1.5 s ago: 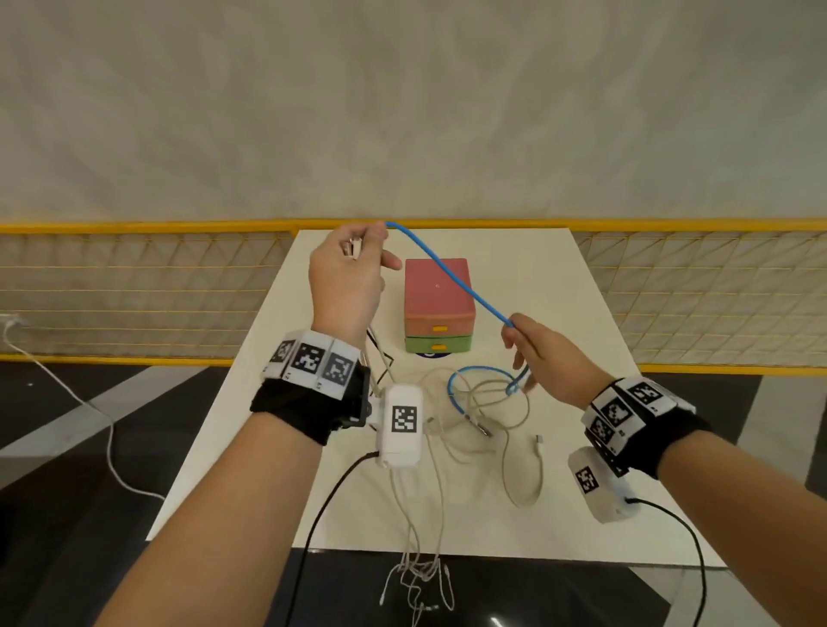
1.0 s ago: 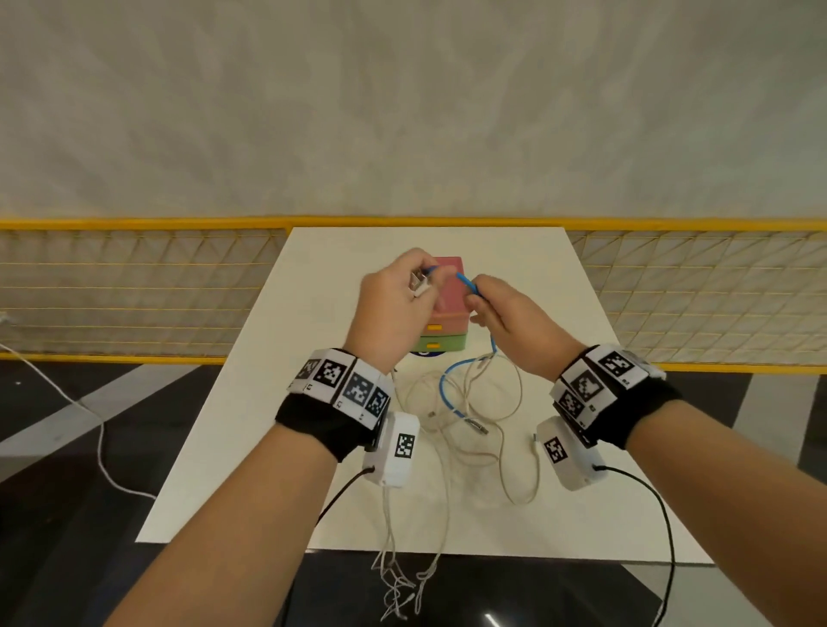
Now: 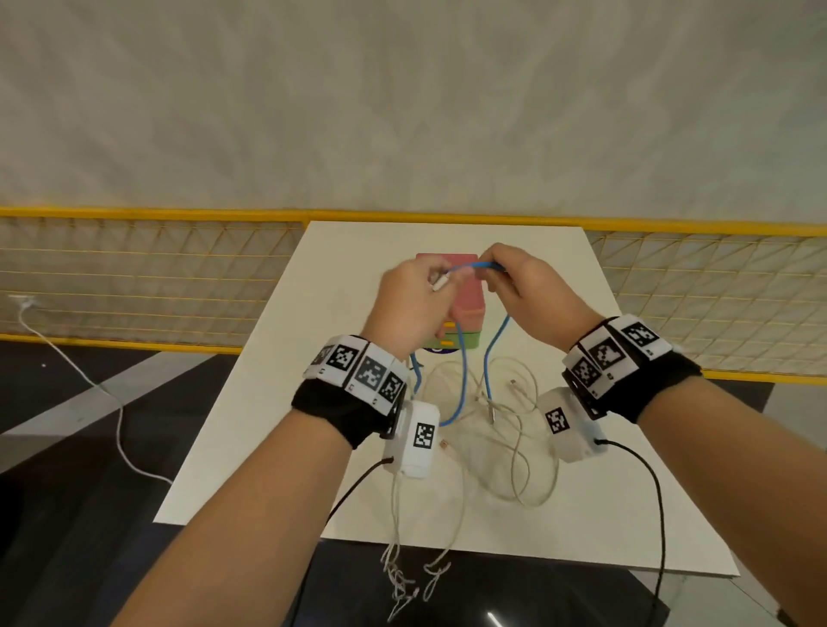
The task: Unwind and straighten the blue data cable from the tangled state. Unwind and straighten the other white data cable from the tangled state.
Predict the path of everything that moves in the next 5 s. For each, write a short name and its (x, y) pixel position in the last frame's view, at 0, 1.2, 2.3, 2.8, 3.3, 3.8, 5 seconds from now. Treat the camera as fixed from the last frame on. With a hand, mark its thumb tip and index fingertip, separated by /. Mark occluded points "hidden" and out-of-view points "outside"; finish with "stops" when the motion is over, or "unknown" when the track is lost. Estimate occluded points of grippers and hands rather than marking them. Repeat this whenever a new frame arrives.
bundle of data cables: (411, 368) (378, 445) (350, 408) (363, 415) (399, 388) (388, 393) (325, 408)
blue data cable: (478, 268) (397, 483) hidden hidden hidden hidden hidden
white data cable: (491, 452) (491, 452) (467, 419) (455, 377) (436, 341) (463, 362) (431, 418)
left hand: (470, 267)/(463, 283) (448, 333)/(445, 354) (373, 277)/(373, 305) (396, 295)/(401, 319) (395, 253)/(403, 286) (478, 306)/(468, 309) (378, 267)/(369, 286)
right hand: (486, 270)/(482, 275) (435, 404)/(418, 391) (456, 444)/(462, 438) (451, 372)/(457, 388) (456, 363)/(455, 386) (466, 292)/(467, 313) (437, 429)/(445, 442)

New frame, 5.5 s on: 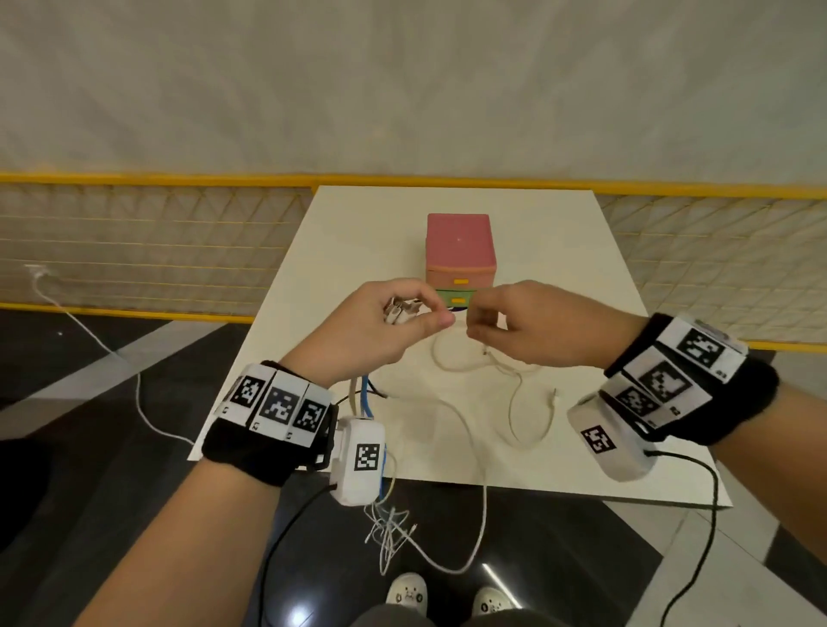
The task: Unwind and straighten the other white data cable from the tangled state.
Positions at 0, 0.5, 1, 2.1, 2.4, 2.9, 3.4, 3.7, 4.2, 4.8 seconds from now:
bundle of data cables: (362, 398) (404, 375) (399, 372) (448, 345) (427, 311) (436, 332) (421, 326) (371, 293) (400, 327) (395, 308)
white data cable: (481, 478) (449, 430) hidden hidden hidden hidden hidden hidden hidden hidden
white data cable: (517, 381) (517, 381) (503, 352) (506, 318) (519, 308) (475, 285) (462, 294) (491, 287) (456, 368) hidden
left hand: (450, 311)/(446, 316) (451, 250)/(445, 270) (439, 266)/(436, 290) (481, 246)/(492, 273) (429, 189)/(438, 190) (466, 213)/(466, 207) (429, 191)/(436, 205) (355, 135)/(360, 149) (423, 162)/(427, 187) (361, 143)/(368, 158)
right hand: (465, 327)/(478, 337) (401, 352)/(393, 360) (531, 356)/(521, 353) (497, 351)/(481, 356) (511, 369)/(497, 370) (460, 275)/(450, 287) (449, 300)/(449, 321) (491, 315)/(501, 342) (426, 367)/(442, 367) (386, 320)/(394, 345)

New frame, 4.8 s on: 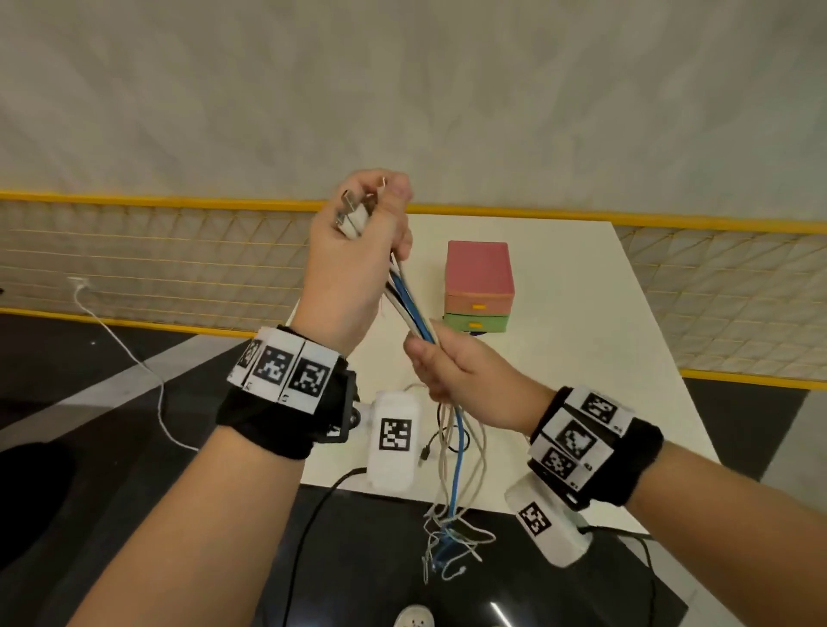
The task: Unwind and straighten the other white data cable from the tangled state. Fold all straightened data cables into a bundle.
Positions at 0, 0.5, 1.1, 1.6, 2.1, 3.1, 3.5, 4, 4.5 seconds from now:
bundle of data cables: (420, 330) (448, 333) (463, 328) (495, 341) (460, 309) (503, 268) (503, 217) (489, 209) (459, 157)
left hand: (396, 182)/(402, 195) (454, 269)/(441, 213) (411, 269)/(414, 267) (498, 303)/(502, 300) (416, 262)/(424, 248) (518, 275)/(508, 244) (476, 166)/(459, 210) (460, 133)/(446, 184) (417, 104)/(408, 162)
right hand: (410, 341)/(417, 365) (441, 335)/(450, 362) (491, 341)/(504, 365) (482, 332)/(492, 351) (489, 308)/(481, 323) (500, 272)/(497, 248) (512, 278)/(504, 277) (515, 312)/(510, 318) (549, 316)/(548, 323)

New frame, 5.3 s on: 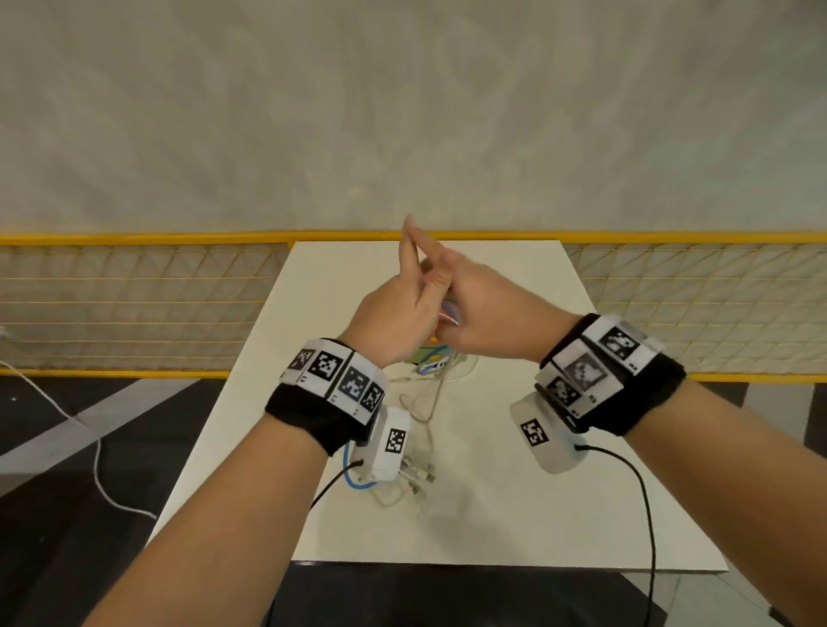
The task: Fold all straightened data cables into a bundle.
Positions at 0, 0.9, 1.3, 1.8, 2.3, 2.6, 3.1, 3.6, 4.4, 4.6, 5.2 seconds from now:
bundle of data cables: (442, 330) (462, 333) (465, 318) (463, 324) (473, 319) (478, 333) (485, 329) (477, 332) (477, 328) (477, 284) (443, 275)
left hand: (455, 252)/(418, 215) (465, 322)/(459, 319) (415, 331)/(403, 336) (457, 334)/(447, 326) (495, 327)/(492, 294) (485, 280)/(479, 305) (485, 292)/(474, 287) (492, 294)/(475, 314) (475, 332)/(475, 347) (443, 278)/(446, 296) (474, 266)/(458, 290)
right hand: (437, 314)/(412, 228) (468, 329)/(450, 301) (511, 319)/(501, 314) (483, 323)/(479, 323) (482, 332)/(475, 344) (459, 334)/(473, 353) (458, 340)/(462, 348) (440, 357)/(445, 341) (491, 336)/(497, 341) (475, 323)/(505, 329) (448, 308)/(438, 305)

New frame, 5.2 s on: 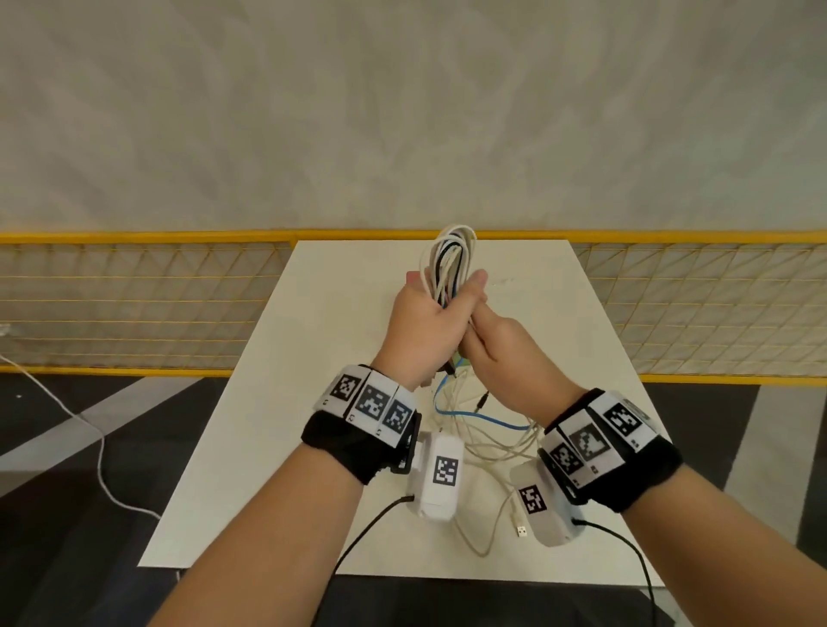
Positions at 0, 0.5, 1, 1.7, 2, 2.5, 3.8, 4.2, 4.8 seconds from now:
bundle of data cables: (450, 282) (370, 259) (447, 318) (445, 309) (436, 322) (390, 283) (418, 325) (404, 324) (379, 296)
left hand: (482, 273)/(465, 298) (346, 197)/(385, 234) (483, 347)/(459, 336) (465, 283)/(451, 335) (484, 285)/(467, 333) (404, 227)/(407, 264) (441, 308)/(425, 354) (438, 300)/(410, 332) (399, 267)/(402, 294)
right hand: (455, 317)/(444, 313) (461, 339)/(444, 340) (455, 321)/(449, 324) (473, 301)/(475, 320) (445, 329)/(437, 331) (444, 351)/(448, 352) (459, 346)/(458, 324) (448, 333)/(446, 335) (433, 376)/(437, 364)

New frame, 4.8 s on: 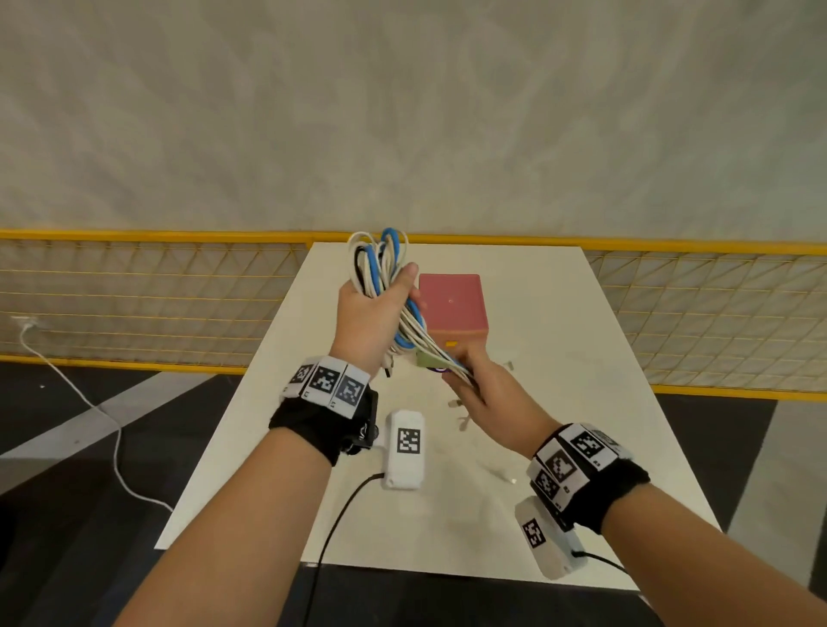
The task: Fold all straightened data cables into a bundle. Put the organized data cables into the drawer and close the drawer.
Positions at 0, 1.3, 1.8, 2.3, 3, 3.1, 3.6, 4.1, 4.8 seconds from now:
bundle of data cables: (394, 295) (419, 342) (435, 334) (403, 315) (442, 348) (446, 348) (427, 342) (429, 333) (425, 341)
green plastic drawer: (435, 359) (435, 359) (435, 359) (435, 359) (435, 359) (435, 359) (435, 359) (460, 356) (449, 376)
left hand: (414, 267)/(416, 294) (437, 351)/(432, 354) (473, 346)/(452, 324) (435, 314)/(420, 308) (471, 355)/(460, 340) (475, 355)/(467, 340) (448, 356)/(435, 342) (423, 358)/(429, 328) (413, 365)/(429, 318)
right hand: (443, 374)/(448, 363) (471, 329)/(467, 332) (456, 331)/(424, 326) (453, 400)/(437, 385) (471, 369)/(453, 357) (479, 377)/(450, 353) (543, 376)/(528, 336) (471, 365)/(482, 351) (472, 384)/(493, 377)

